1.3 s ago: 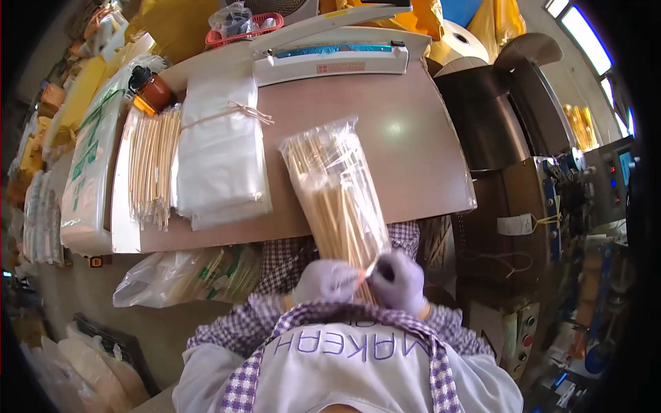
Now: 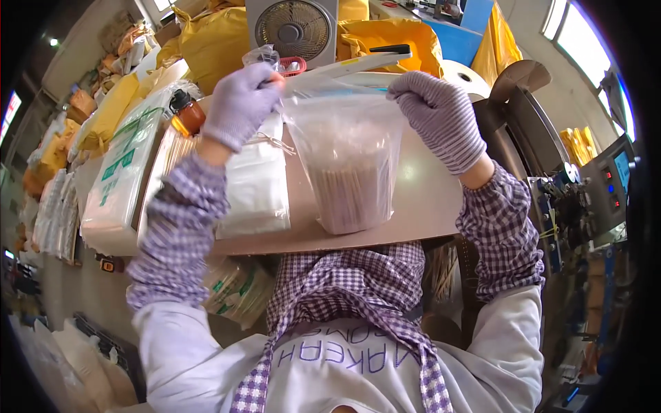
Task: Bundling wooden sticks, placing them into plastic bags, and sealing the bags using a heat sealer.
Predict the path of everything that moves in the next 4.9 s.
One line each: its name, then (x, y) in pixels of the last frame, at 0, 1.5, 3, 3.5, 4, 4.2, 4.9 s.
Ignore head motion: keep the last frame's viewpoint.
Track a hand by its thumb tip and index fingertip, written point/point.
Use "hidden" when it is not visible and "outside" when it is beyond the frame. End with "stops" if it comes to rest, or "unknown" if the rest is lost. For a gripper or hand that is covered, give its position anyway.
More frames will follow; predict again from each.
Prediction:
clear bag filled with wooden sticks: (349, 170) (360, 142) (302, 205) (183, 279) (208, 347) (210, 319) hidden
heat sealer lever arm: (346, 67) (341, 86) (340, 67) stops
large plastic sack with green print: (236, 289) (236, 289) (193, 295) (190, 324) (192, 351) (188, 334) (185, 278)
left hand: (281, 81)/(276, 75) (338, 121)/(337, 129) (148, 298)/(153, 301) (166, 334)/(176, 336) (176, 372)/(187, 376) (170, 368)/(180, 372) (210, 240)/(216, 249)
right hand: (409, 93)/(398, 89) (393, 92)/(392, 69) (333, 177)/(326, 179) (215, 276)/(206, 264) (219, 317)/(216, 310) (229, 293)/(219, 276) (338, 216)/(335, 195)

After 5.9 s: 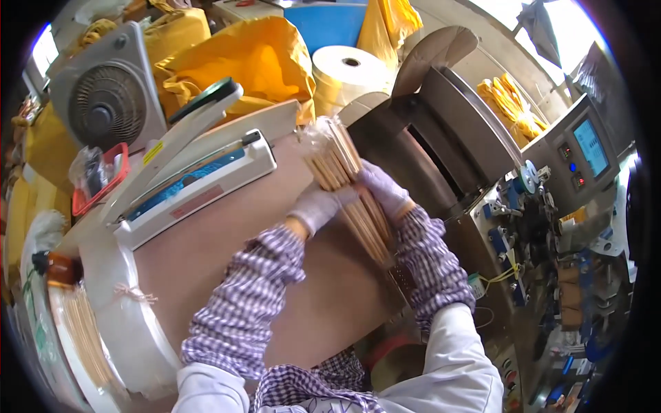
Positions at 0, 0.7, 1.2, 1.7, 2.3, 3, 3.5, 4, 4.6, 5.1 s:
bundle of wooden sticks: (349, 191) (273, 384) (248, 383) (245, 383) (268, 376) (245, 394) (248, 357) (267, 254) (278, 258) (278, 258)
clear plastic bag: hidden hidden (155, 329) (164, 363) (172, 339) (177, 334) (217, 338) (259, 241) (268, 248) (268, 248)
clear plastic bag: hidden hidden hidden hidden hidden hidden (170, 353) (170, 353) (221, 312) (194, 300)
left hand: (352, 194)/(337, 180) (240, 408)/(269, 373) (152, 354)/(146, 351) (154, 397)/(147, 385) (134, 366)/(140, 362) (178, 391)/(178, 382) outside (126, 294)/(126, 288) (132, 276)/(127, 274) (110, 240)/(108, 235)
right hand: (354, 174)/(341, 160) (234, 403)/(212, 373) (192, 385)/(191, 380) (179, 387)/(180, 378) (206, 372)/(210, 362) (188, 400)/(176, 377) (267, 408)/(256, 364) (300, 309)/(293, 289) (377, 274)/(371, 269) (381, 273)/(375, 268)

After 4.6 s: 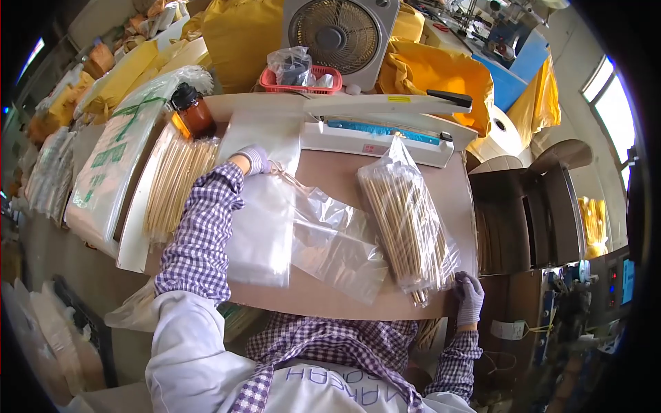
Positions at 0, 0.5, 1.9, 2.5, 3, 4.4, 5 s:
bundle of wooden sticks: (407, 227) (407, 227) (376, 248) (392, 256) stops
clear plastic bag: (406, 215) (406, 215) (368, 227) (375, 229) stops
clear plastic bag: (336, 243) (325, 220) (258, 210) stops
left hand: (267, 167)/(258, 164) (267, 128)/(264, 123) (347, 199)/(342, 172) (337, 209)/(337, 191) (324, 207)/(324, 187) unknown
right hand: (465, 279)/(462, 273) (468, 279)/(464, 275) (378, 225)/(402, 210) (477, 256)/(472, 262) stops

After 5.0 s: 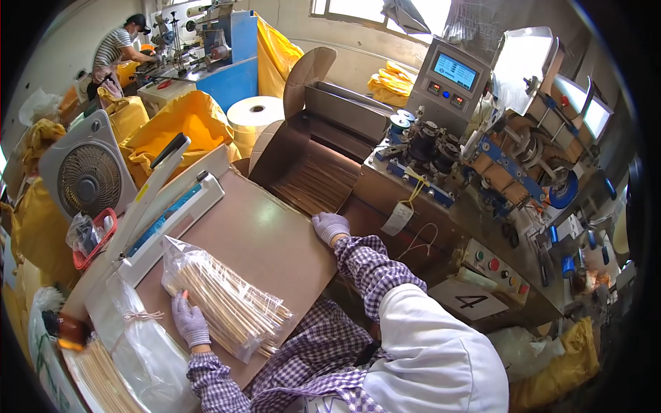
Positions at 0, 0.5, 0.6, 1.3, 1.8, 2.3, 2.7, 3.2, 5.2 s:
bundle of wooden sticks: (229, 303) (229, 303) (229, 303) (229, 303) (229, 303) (229, 303) (204, 293) (198, 312) hidden
clear plastic bag: (220, 295) (220, 295) (220, 295) (220, 295) (220, 295) (214, 303) (203, 291) (217, 325) (231, 355)
bundle of wooden sticks: (313, 186) (313, 186) (313, 186) (281, 192) (306, 297) (300, 347) (290, 367) (283, 367) (281, 393)
left hand: (189, 309)/(185, 293) (233, 249)/(224, 235) (270, 231)/(251, 220) (278, 185)/(257, 190) (306, 309)/(320, 289) (251, 345)/(234, 335) (236, 319)/(237, 317) (249, 363)/(232, 353) (269, 391)/(264, 385)
right hand: (317, 215)/(322, 221) (304, 210)/(314, 195) (296, 203)/(308, 186) (274, 179)/(270, 188) (294, 263)/(255, 245) (268, 297)/(268, 307) (248, 326)/(237, 318) (318, 352)/(307, 343) (300, 354)/(288, 352)

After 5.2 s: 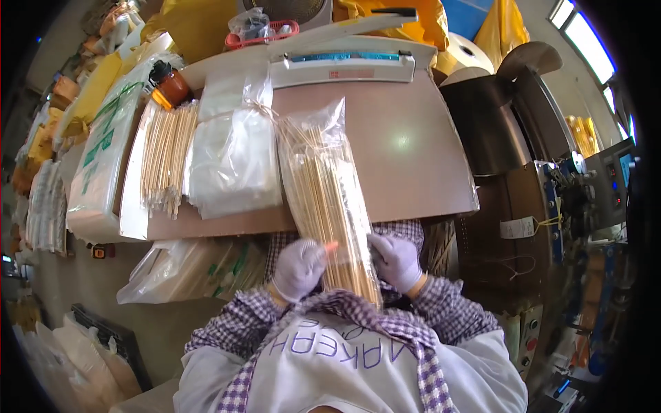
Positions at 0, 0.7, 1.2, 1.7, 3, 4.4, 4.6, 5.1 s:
clear plastic bag: (325, 191) (342, 102) (348, 86) (346, 93) (345, 97) (400, 134) (398, 135) (373, 121)
left hand: (326, 247)/(329, 238) (310, 46)/(311, 46) (298, 24)/(307, 32) (314, 23)/(318, 27) (340, 91)/(329, 76) (384, 167)/(364, 131) (387, 162)/(365, 122) (355, 88)/(355, 84)
right hand: (376, 243)/(371, 231) (384, 45)/(382, 48) (388, 7)/(388, 9) (341, 55)/(342, 15) (387, 5)/(385, 3) (458, 103)/(459, 105) (439, 102)/(437, 100) (420, 5)/(426, 11)

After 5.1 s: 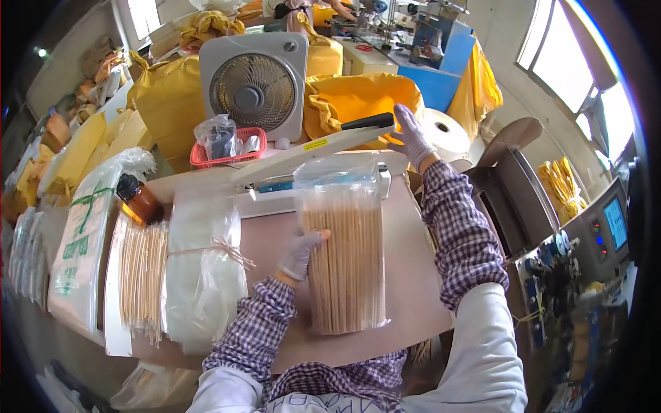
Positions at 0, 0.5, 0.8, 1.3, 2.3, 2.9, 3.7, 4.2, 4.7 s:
heat sealer lever arm: (312, 150) (307, 167) (304, 167) (304, 165) (267, 182) stops
large plastic sack with green print: (155, 387) (155, 387) (155, 387) (155, 387) (155, 387) (194, 397) outside (182, 404) (181, 400)
clear plastic bag: (344, 250) (335, 241) (333, 244) (331, 243) (237, 348) (127, 376) (164, 386) (180, 380) (171, 374)
left hand: (323, 230)/(324, 219) (311, 203)/(313, 206) (308, 207)/(312, 211) (299, 211)/(301, 212) (183, 392)/(154, 377) outside outside outside outside
right hand: (397, 106)/(401, 108) (351, 165)/(364, 141) (350, 163)/(362, 140) (347, 162)/(361, 137) (258, 349)/(248, 328) (143, 382)/(140, 378) outside outside outside/(165, 407)

